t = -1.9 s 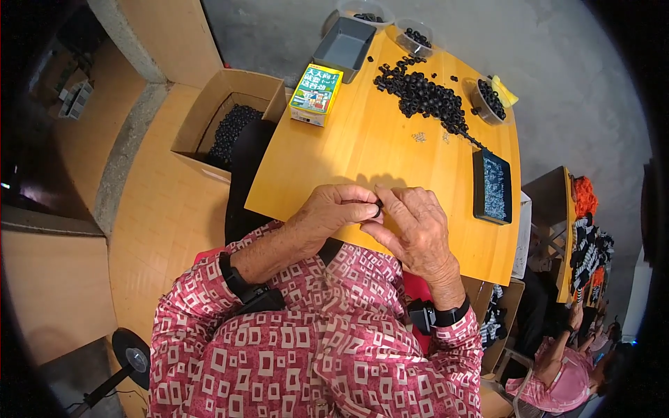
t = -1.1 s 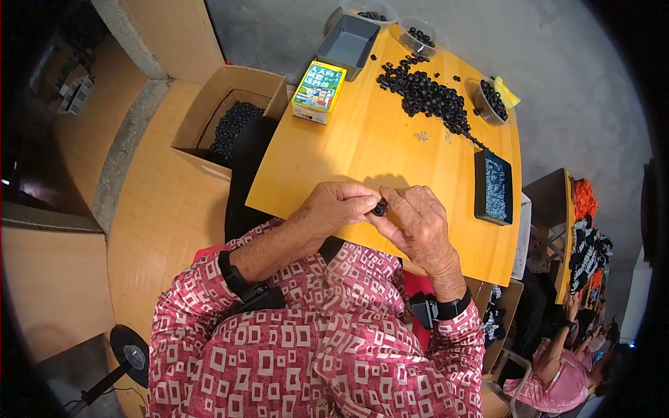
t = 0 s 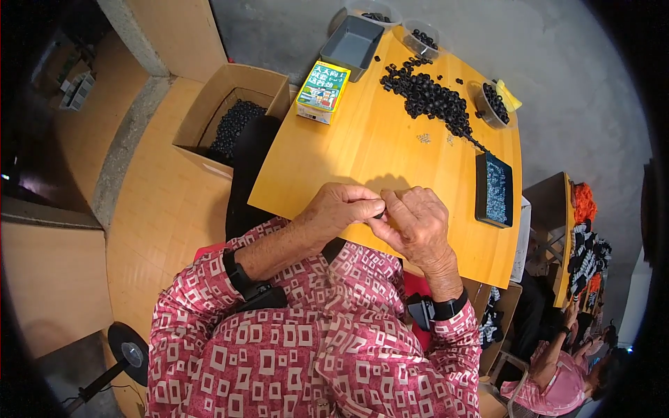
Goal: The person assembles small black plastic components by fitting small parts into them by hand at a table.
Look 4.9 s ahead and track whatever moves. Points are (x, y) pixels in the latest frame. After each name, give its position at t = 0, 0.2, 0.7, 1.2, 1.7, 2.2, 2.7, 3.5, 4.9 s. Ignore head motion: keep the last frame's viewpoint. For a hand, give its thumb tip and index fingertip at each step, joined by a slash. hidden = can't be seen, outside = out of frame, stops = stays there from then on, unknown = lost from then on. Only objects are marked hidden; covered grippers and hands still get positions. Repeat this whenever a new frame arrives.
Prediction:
black plastic cord lock: (379, 213) (383, 207) (378, 210) (381, 208) (381, 208) (396, 209) (403, 217) (416, 221) (397, 213)
left hand: (380, 203)/(383, 211) (379, 196)/(383, 207) (380, 196)/(384, 206) (379, 195)/(380, 206) (374, 179)/(376, 196) (405, 175)/(420, 191) (416, 193)/(437, 195) (408, 224)/(408, 223) (386, 215)/(395, 208)
right hand: (377, 214)/(387, 194) (381, 210)/(390, 193) (373, 210)/(386, 190) (376, 208)/(388, 196) (373, 207)/(387, 201) (385, 205)/(401, 204) (384, 212)/(407, 211) (408, 219)/(419, 202) (399, 221)/(405, 202)

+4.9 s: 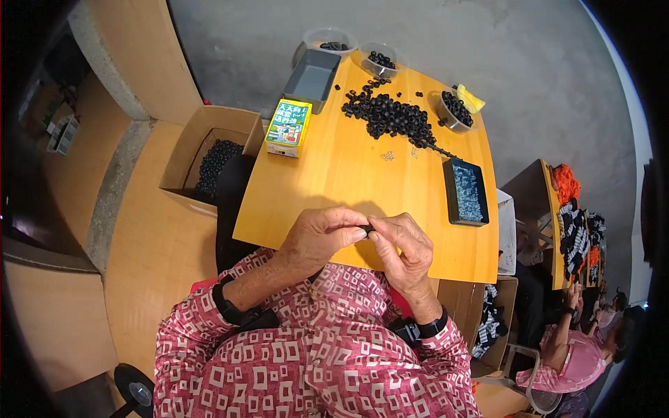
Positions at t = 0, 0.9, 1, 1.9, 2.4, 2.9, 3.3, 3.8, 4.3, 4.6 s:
left hand: (357, 233)/(366, 225) (356, 230)/(364, 228) (357, 229)/(365, 228) (357, 232)/(360, 228) (359, 232)/(363, 229) (358, 238)/(361, 233) (358, 239)/(362, 235) (361, 241)/(367, 241) (360, 240)/(365, 239) (359, 237)/(363, 231)
right hand: (370, 237)/(372, 219) (371, 236)/(372, 215) (370, 236)/(371, 217) (363, 244)/(368, 226) (359, 241)/(367, 221) (356, 247)/(363, 224) (363, 246)/(367, 226) (368, 243)/(369, 229) (364, 251)/(367, 231) (356, 245)/(368, 218)

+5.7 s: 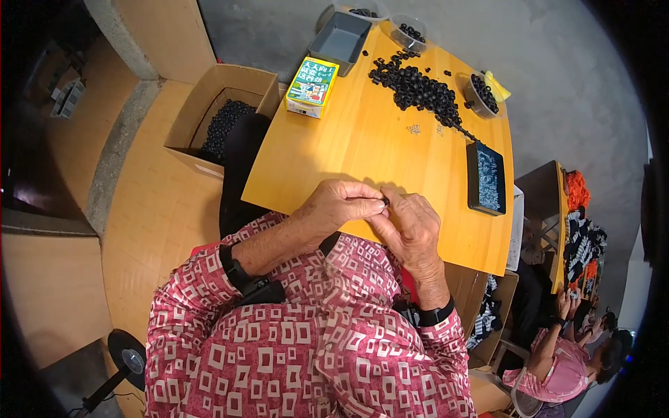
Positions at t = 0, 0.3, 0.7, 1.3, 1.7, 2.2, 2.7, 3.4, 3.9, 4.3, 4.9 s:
black plastic cord lock: (385, 202) (383, 207) (380, 212) (378, 216) (374, 219) (357, 227) (364, 230) (395, 205) (377, 195) hidden hidden
left hand: (378, 204)/(381, 204) (377, 210)/(380, 207) (375, 216)/(376, 213) (374, 218)/(374, 218) (374, 197)/(371, 207) (375, 177)/(397, 192) (389, 179)/(409, 190) (382, 195)/(384, 190) (368, 196)/(372, 182) (221, 76)/(218, 63) (381, 203)/(391, 193)
right hand: (371, 214)/(388, 190) (374, 216)/(386, 200) (377, 216)/(391, 209) (371, 223)/(389, 220) (369, 217)/(386, 221) (351, 220)/(355, 211) (355, 224)/(365, 222) (383, 202)/(402, 207) (370, 206)/(385, 201) (373, 197)/(380, 198) (381, 198)/(384, 190)

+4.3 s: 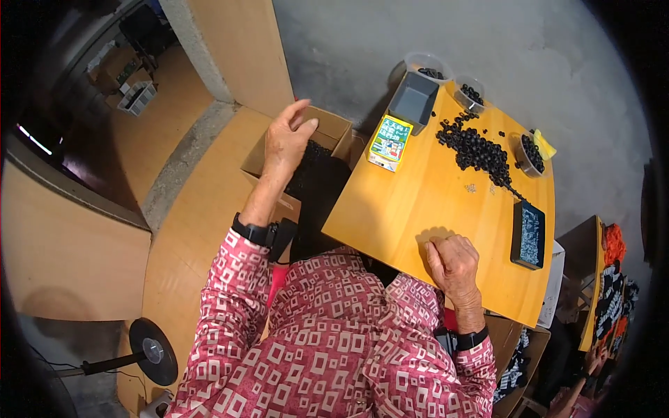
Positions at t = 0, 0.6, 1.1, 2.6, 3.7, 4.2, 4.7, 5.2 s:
left hand: (316, 121)/(313, 109) (439, 249)/(447, 241) (434, 239)/(437, 235) (435, 243)/(438, 242) (421, 240)/(426, 237) (417, 242)/(423, 240) (414, 240)/(420, 237) (410, 235)/(414, 234)
right hand: (431, 244)/(437, 245) (437, 246)/(440, 240) (449, 244)/(449, 235) (450, 244)/(450, 236) (437, 240)/(438, 233) (435, 242)/(437, 234) (434, 240)/(436, 233) (441, 235)/(443, 228)

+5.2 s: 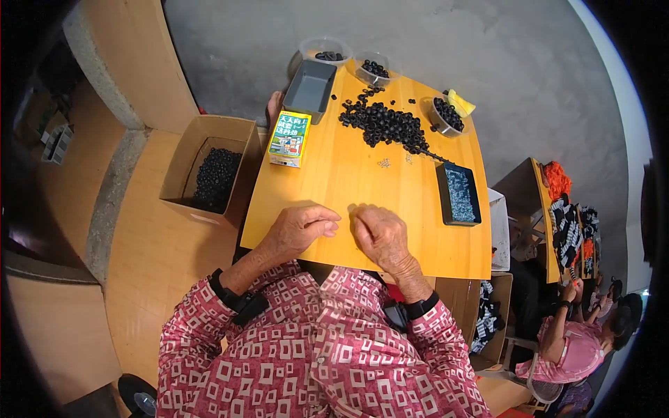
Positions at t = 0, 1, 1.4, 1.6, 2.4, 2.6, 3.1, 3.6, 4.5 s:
black plastic cord lock housing: hidden hidden hidden (358, 194) (356, 215) (352, 219) (348, 217) (354, 220) (360, 229)
small metal spring: hidden hidden hidden (409, 173) (409, 173) (409, 173) (400, 183) (391, 193) hidden
left hand: (329, 225)/(333, 222) (326, 223)/(330, 220) (329, 219)/(333, 218) (334, 195)/(342, 198) (349, 212)/(356, 210) (347, 216)/(351, 210) (344, 220)/(348, 213) (348, 218)/(356, 213) (355, 234)/(360, 223)
right hand: (362, 216)/(362, 209) (408, 149)/(414, 146) (392, 159)/(396, 154) (365, 198)/(370, 188) (361, 222)/(367, 212) (356, 226)/(362, 216) (411, 174)/(414, 167) (398, 195)/(399, 191) (363, 240)/(369, 230)

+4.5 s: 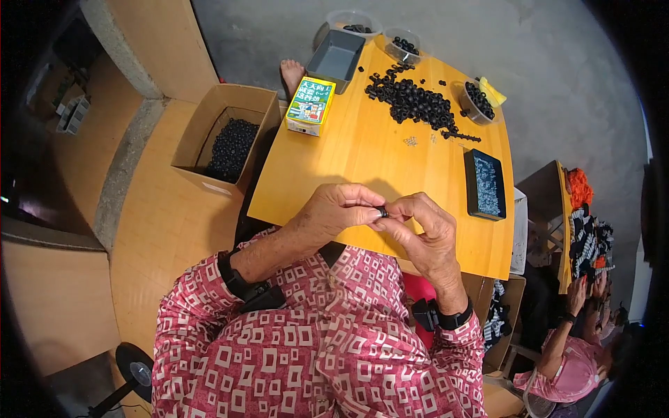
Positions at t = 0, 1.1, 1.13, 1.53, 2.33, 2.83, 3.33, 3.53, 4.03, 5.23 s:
black plastic cord lock housing: (382, 211) (370, 200) (371, 200) (365, 199) (364, 184) (355, 186) (364, 187) (364, 185) (368, 191) (379, 208)
black plastic plunger insert: hidden hidden hidden hidden (379, 190) (375, 194) (372, 197) (372, 197) (380, 201) (399, 211)
left hand: (376, 216)/(382, 205) (366, 200)/(372, 197) (366, 199)/(371, 197) (364, 199)/(368, 196) (359, 183)/(365, 176) (363, 192)/(365, 183) (364, 195)/(365, 182) (363, 196)/(364, 181) (367, 200)/(369, 187) (374, 212)/(383, 204)
right hand: (384, 224)/(392, 213) (429, 126)/(430, 120) (429, 123)/(429, 117) (417, 122)/(419, 117) (382, 198)/(383, 175) (372, 210)/(361, 177) (375, 206)/(380, 193) (373, 205)/(379, 193) (376, 211)/(383, 199) (398, 218)/(404, 206)

